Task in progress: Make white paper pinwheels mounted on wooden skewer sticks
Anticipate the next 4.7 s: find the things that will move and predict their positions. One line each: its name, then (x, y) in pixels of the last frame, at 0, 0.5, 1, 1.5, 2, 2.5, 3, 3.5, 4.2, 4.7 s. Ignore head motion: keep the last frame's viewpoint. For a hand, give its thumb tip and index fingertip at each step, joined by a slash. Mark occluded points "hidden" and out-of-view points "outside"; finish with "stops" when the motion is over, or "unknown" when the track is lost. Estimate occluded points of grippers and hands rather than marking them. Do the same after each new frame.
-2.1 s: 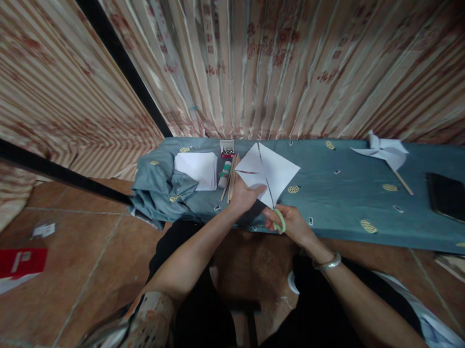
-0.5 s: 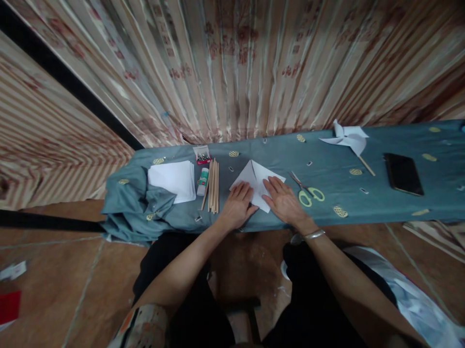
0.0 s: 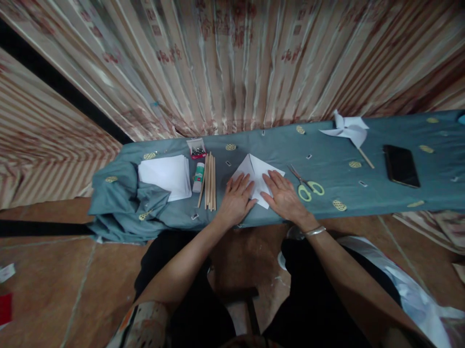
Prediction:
left hand: (257, 200)/(254, 184) (262, 200)/(262, 184) (263, 200)/(261, 185) (263, 200)/(263, 185) (263, 202)/(263, 184) (199, 178)/(199, 167) (182, 184)/(186, 180) (218, 197)/(221, 191) (204, 185)/(198, 169) (193, 187)/(190, 168)
right hand: (263, 192)/(263, 175) (263, 176)/(253, 171) (257, 166)/(249, 163) (253, 163)/(246, 160) (252, 161)/(249, 152) (260, 168)/(259, 159) (270, 173)/(268, 164) (269, 185)/(264, 174) (270, 187)/(266, 177) (261, 183)/(256, 175)

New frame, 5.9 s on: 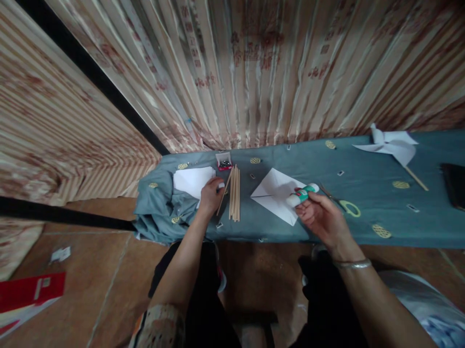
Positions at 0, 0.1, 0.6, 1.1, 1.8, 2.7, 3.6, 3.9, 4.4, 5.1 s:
green and white glue stick: (302, 194) (305, 193) (311, 186) (297, 178) (290, 180) (283, 181) (284, 185) (286, 185) (288, 184) (288, 182)
left hand: (220, 187)/(223, 181) (222, 185)/(223, 174) (281, 223)/(284, 203) (288, 223)/(289, 206) stops
right hand: (305, 191)/(297, 194) (310, 190)/(304, 193) (318, 182)/(310, 186) (291, 180)/(293, 182) (284, 185)/(288, 184) (278, 188)/(281, 186) (280, 193)/(280, 190) (282, 193)/(282, 190) (284, 192)/(285, 189) (284, 190)/(285, 185)

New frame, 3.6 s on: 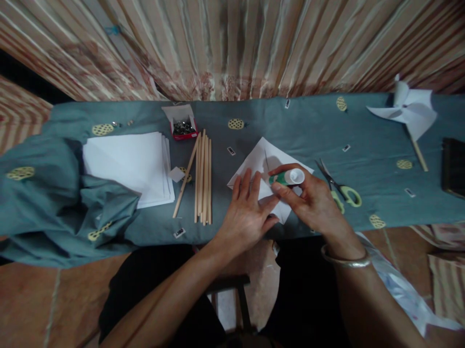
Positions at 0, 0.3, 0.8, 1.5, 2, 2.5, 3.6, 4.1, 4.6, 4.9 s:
white paper square with diagonal cuts: (267, 177) (268, 177) (268, 176) (268, 176) (267, 175) (267, 175) (268, 176) (270, 176) (272, 178) (274, 185)
green and white glue stick: (286, 178) (289, 178) (292, 175) (293, 172) (290, 169) (287, 170) (290, 175) (335, 159) (319, 168) (301, 177)
right hand: (274, 185)/(272, 177) (276, 185)/(275, 176) (279, 182)/(278, 175) (279, 178)/(279, 170) (275, 176)/(276, 169) (272, 179)/(273, 171) (276, 182)/(276, 176) (334, 155)/(325, 155) (331, 160)/(314, 164) (318, 174)/(311, 175)

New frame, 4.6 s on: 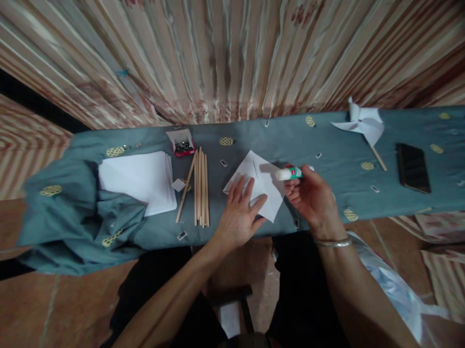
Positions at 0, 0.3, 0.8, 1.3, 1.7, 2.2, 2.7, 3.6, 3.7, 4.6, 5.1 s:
green and white glue stick: (294, 173) (279, 180) (275, 186) (254, 202) (248, 203) (246, 204) (244, 213) (177, 175) (181, 175) (186, 177) (186, 177)
translucent white glue stick cap: (178, 185) (178, 185) (179, 186) (211, 194) (222, 199) (227, 203) (229, 214) (168, 188) (174, 189) (183, 190) (183, 190)
wooden skewer stick: (187, 186) (187, 186) (187, 186) (187, 186) (187, 186) (187, 186) (187, 186) (187, 186) (187, 186) (196, 177) (197, 188)
left hand: (263, 219)/(266, 197) (263, 214)/(259, 192) (182, 189)/(180, 178) (213, 200)/(213, 187) (225, 206)/(230, 192) (227, 210)/(231, 194) (234, 220)/(238, 208) (170, 190)/(169, 180) (177, 189)/(174, 182) (226, 213)/(226, 206) (255, 214)/(258, 204)
right hand: (300, 166)/(290, 170) (291, 177)/(287, 179) (285, 185)/(282, 184) (255, 202)/(252, 193) (248, 209)/(247, 197) (249, 213)/(249, 200) (248, 219)/(245, 209) (247, 215)/(241, 203) (251, 215)/(244, 204) (297, 184)/(296, 181) (278, 208)/(268, 200)

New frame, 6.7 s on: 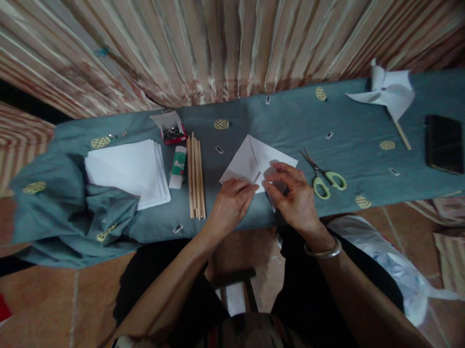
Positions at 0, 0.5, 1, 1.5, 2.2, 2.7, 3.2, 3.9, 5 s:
white paper square with diagonal cuts: (258, 168) (257, 167) (258, 167) (257, 166) (257, 167) (258, 168) (259, 172) (254, 178) (252, 184)
left hand: (254, 194)/(259, 188) (254, 192)/(258, 187) (253, 191)/(258, 186) (253, 191)/(257, 187) (254, 191)/(258, 186) (254, 194)/(257, 188) (243, 191)/(251, 185) (260, 210)/(261, 206) (252, 213)/(252, 212)
right hand: (266, 182)/(265, 181) (266, 185)/(261, 184) (271, 186)/(258, 176) (270, 190)/(253, 173) (264, 190)/(253, 175) (281, 181)/(265, 162) (290, 171)/(288, 157) (286, 184)/(282, 177) (278, 205)/(271, 196)

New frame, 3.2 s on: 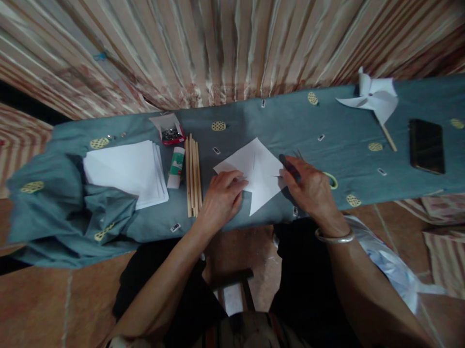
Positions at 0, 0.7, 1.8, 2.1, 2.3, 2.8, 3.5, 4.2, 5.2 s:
white paper square with diagonal cuts: (254, 172) (250, 177) (248, 182) (248, 182) stops
left hand: (239, 190)/(247, 184) (256, 209)/(257, 205) (248, 212)/(249, 211) (247, 213)/(248, 213) (249, 214)/(250, 212) (250, 214)/(255, 208) (249, 212)/(255, 207) (251, 212)/(254, 208) (251, 214)/(252, 211)
right hand: (284, 171)/(282, 158) (280, 183)/(277, 177) (273, 203)/(266, 194) (263, 198)/(261, 195) (258, 192)/(258, 192) (255, 189)/(257, 191) (254, 187)/(256, 191) (254, 188)/(256, 190) (249, 200)/(237, 188)

